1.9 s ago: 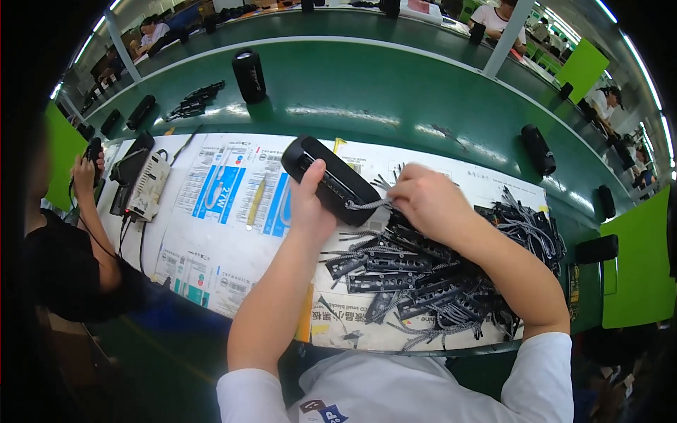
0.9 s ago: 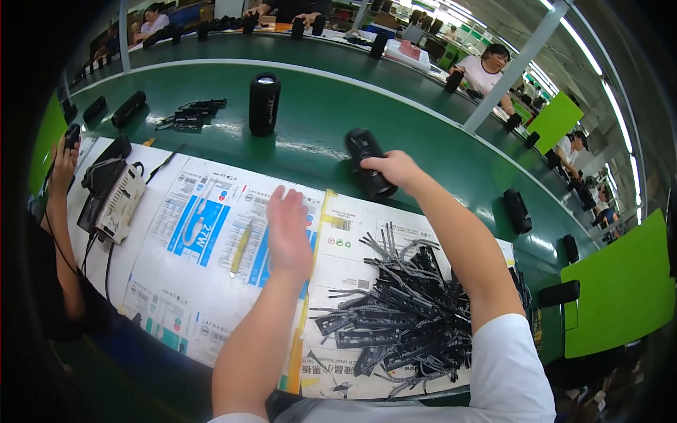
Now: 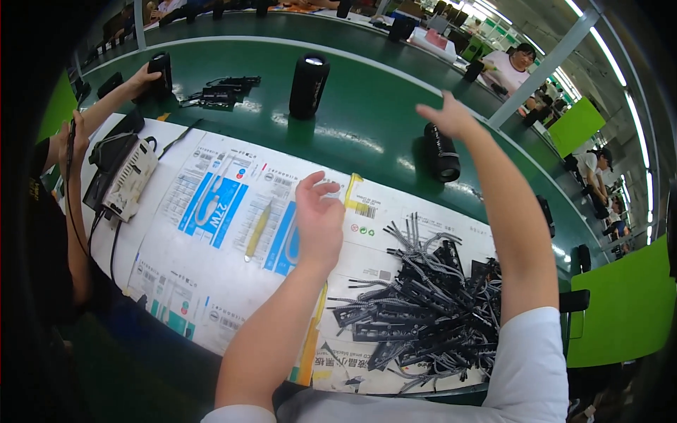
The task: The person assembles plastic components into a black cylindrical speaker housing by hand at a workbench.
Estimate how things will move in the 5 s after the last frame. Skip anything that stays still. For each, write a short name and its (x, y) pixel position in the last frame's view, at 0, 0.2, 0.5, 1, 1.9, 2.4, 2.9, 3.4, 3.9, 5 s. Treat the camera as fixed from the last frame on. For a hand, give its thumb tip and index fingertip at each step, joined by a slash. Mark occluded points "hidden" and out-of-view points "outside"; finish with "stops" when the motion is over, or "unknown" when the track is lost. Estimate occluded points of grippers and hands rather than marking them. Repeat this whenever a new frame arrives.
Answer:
black cylindrical speaker: (308, 86) (308, 86) (285, 95) (353, 149) (335, 221) (331, 219) (333, 213) (340, 209) (335, 208) (324, 207)
black plastic panel with cord: hidden hidden hidden hidden (452, 305) (561, 190) (381, 187) (357, 194) (353, 195) (340, 191)
left hand: (337, 207)/(321, 178) (341, 209)/(326, 178) (365, 207)/(352, 187) (367, 200)/(321, 177) (356, 203)/(322, 183) (333, 191)/(324, 180) (328, 190)/(318, 179) (341, 198)/(320, 171) (343, 194)/(314, 172) (343, 191)/(310, 175)
right hand: (416, 109)/(445, 95) (355, 77)/(378, 49) (310, 87)/(328, 54) (405, 127)/(387, 152) (446, 319)/(447, 295) (561, 194)/(553, 180) (392, 207)/(384, 196) (368, 218)/(369, 187) (362, 222)/(362, 196) (355, 218)/(352, 192)

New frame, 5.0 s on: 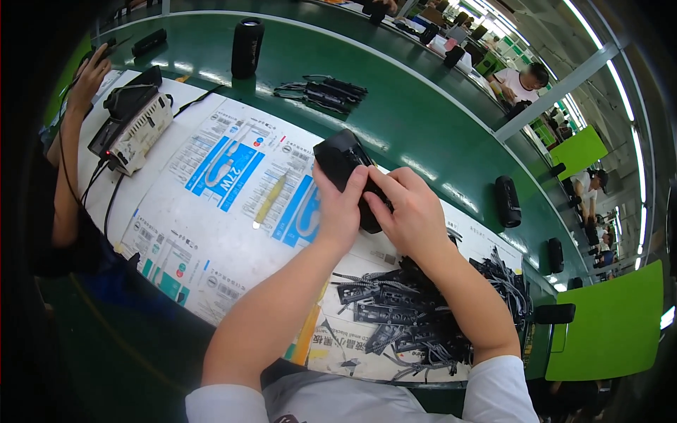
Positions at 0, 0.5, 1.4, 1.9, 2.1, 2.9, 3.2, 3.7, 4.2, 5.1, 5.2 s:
black cylindrical speaker: (352, 178) (367, 183) (436, 208) (463, 210) (445, 196) (455, 149) (524, 204) stops
black plastic panel with cord: (362, 169) (372, 180) (336, 183) (340, 191) hidden hidden hidden hidden hidden hidden hidden
bunch of black corded panels: (326, 94) (326, 94) (326, 94) (326, 94) (326, 94) (326, 94) (326, 94) (390, 129) (417, 149) (421, 248) (421, 248)
black plastic panel with cord: hidden hidden hidden hidden hidden hidden hidden hidden hidden (544, 305) (557, 313)
left hand: (365, 169)/(330, 152) (363, 170)/(344, 152) (333, 160)/(336, 155) (327, 163)/(347, 161) (318, 158)/(345, 155) (368, 187)/(367, 168) (372, 183)/(372, 167) (378, 188)/(377, 173) (345, 165)/(350, 156) (361, 167)/(357, 145) (362, 141)/(347, 115)
right hand: (373, 197)/(374, 171) (388, 211)/(387, 193) (380, 229)/(380, 209) (375, 204)/(367, 190) (349, 204)/(357, 187) (435, 141)/(448, 151) (427, 126)/(451, 108) (398, 142)/(404, 129) (425, 178)/(424, 160) (536, 306)/(541, 289) (556, 317)/(551, 292)

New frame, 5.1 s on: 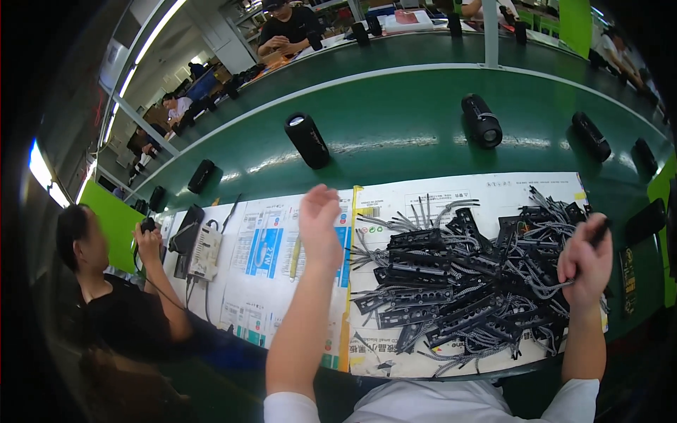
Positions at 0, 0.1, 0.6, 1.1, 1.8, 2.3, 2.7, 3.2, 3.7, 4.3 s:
black cylindrical speaker: (307, 140) (307, 140) (323, 137) (332, 178) (311, 246) (320, 254) (339, 228) (317, 236) (316, 235) (306, 236)
black plastic panel with cord: (596, 235) (616, 240) (593, 251) (570, 252) (581, 234) (553, 226) (485, 225) (329, 229) (332, 225) (317, 228)
left hand: (336, 203)/(328, 188) (329, 182)/(312, 169) (334, 132)/(305, 127) (292, 167)/(319, 159) (303, 279)/(277, 233) (334, 258)/(319, 223) (331, 215)/(350, 208) (301, 225)/(317, 208) (317, 224)/(314, 213) (301, 224)/(304, 214)
right hand: (582, 242)/(585, 215) (614, 247)/(599, 213) (602, 254)/(578, 214) (562, 274)/(544, 241) (586, 269)/(557, 232) (561, 255)/(539, 229) (505, 266)/(493, 236) (354, 254)/(340, 227) (351, 247)/(335, 223) (353, 247)/(340, 243)

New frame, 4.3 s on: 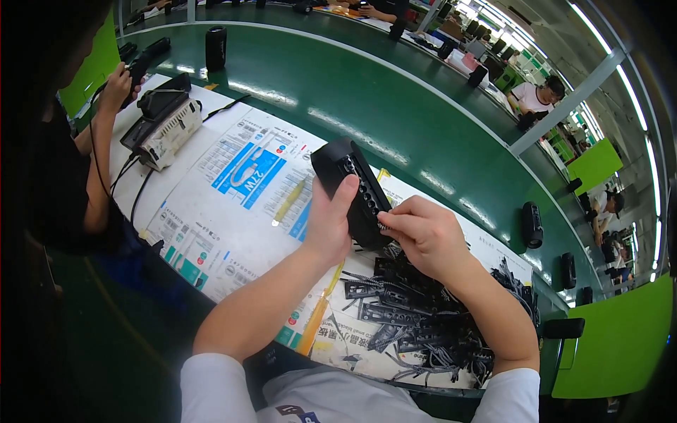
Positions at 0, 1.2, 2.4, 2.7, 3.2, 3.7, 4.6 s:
black cylindrical speaker: (354, 192) (349, 176) (358, 166) (370, 148) (443, 141) (456, 151) (501, 170)
black plastic panel with cord: (363, 190) (347, 173) hidden hidden hidden hidden hidden
left hand: (352, 176)/(349, 166) (362, 176)/(346, 155) (301, 156)/(329, 150) (275, 149)/(292, 139) (305, 155)/(327, 144) (316, 160)/(340, 150) (320, 167)/(339, 156)
right hand: (389, 231)/(382, 220) (359, 200)/(357, 175) (334, 196)/(347, 162) (351, 161)/(358, 158) (432, 142)/(444, 153) (447, 160)/(456, 167) (463, 280)/(464, 276)

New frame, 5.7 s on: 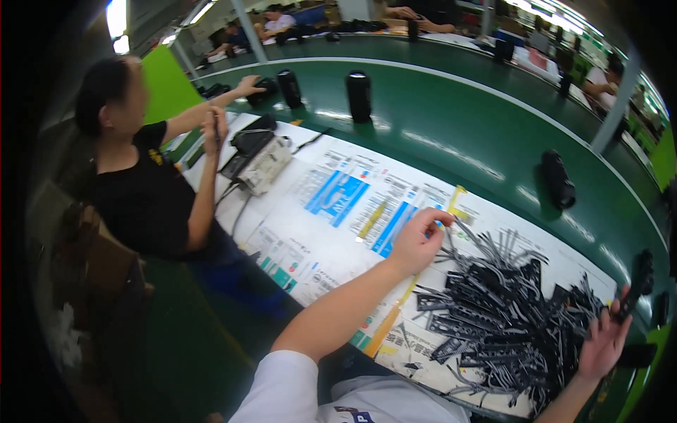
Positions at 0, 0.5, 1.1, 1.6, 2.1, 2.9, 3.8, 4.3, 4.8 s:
black cylindrical speaker: (359, 96) (359, 96) (387, 102) (384, 133) (385, 156) (451, 232) (455, 230) (451, 224) (446, 216)
black plastic panel with cord: (629, 299) (636, 310) (627, 321) (628, 341) (620, 335) (507, 280) (461, 225) (456, 219) (443, 212)
left hand: (440, 232)/(450, 220) (401, 121)/(400, 108) (393, 88)/(380, 65) (371, 159)/(366, 120) (396, 159)/(382, 131) (443, 209)/(443, 192) (453, 213)/(440, 187) (448, 205)/(442, 186) (444, 207)/(433, 180)
right hand: (627, 316)/(624, 287) (633, 329)/(630, 295) (628, 338)/(628, 303) (617, 352)/(622, 323) (604, 353)/(607, 324) (511, 325)/(520, 288) (467, 265)/(470, 234) (470, 260)/(471, 235) (454, 232)/(453, 205)

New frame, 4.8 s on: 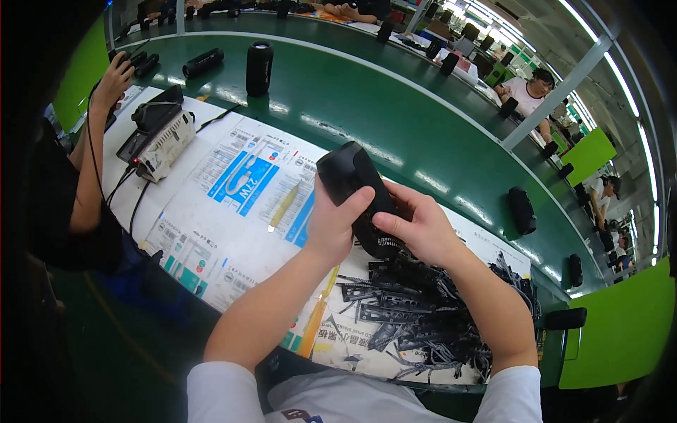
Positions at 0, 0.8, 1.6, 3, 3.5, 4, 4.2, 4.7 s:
black cylindrical speaker: (360, 199) (334, 183) (334, 175) (436, 154) stops
black cylindrical speaker: (259, 68) (259, 68) (259, 68) (259, 68) (259, 68) (259, 68) (259, 68) (332, 101)
black plastic panel with cord: (363, 196) (332, 195) hidden hidden hidden hidden hidden hidden
black plastic panel with cord: hidden hidden hidden hidden (420, 271) (563, 268) (559, 290) (554, 279)
left hand: (367, 190)/(351, 161) (326, 163)/(341, 152) (306, 160)/(315, 143) (388, 248)/(394, 225) (387, 261)/(396, 243) (352, 152)/(359, 128) (331, 94)/(313, 61) (331, 96)/(328, 64)
right hand: (377, 216)/(372, 188) (407, 209)/(406, 202) (347, 187)/(351, 167) (428, 237)/(426, 229) (424, 286)/(426, 266) (557, 288)/(560, 263) (553, 306)/(558, 285) (556, 295)/(538, 270)

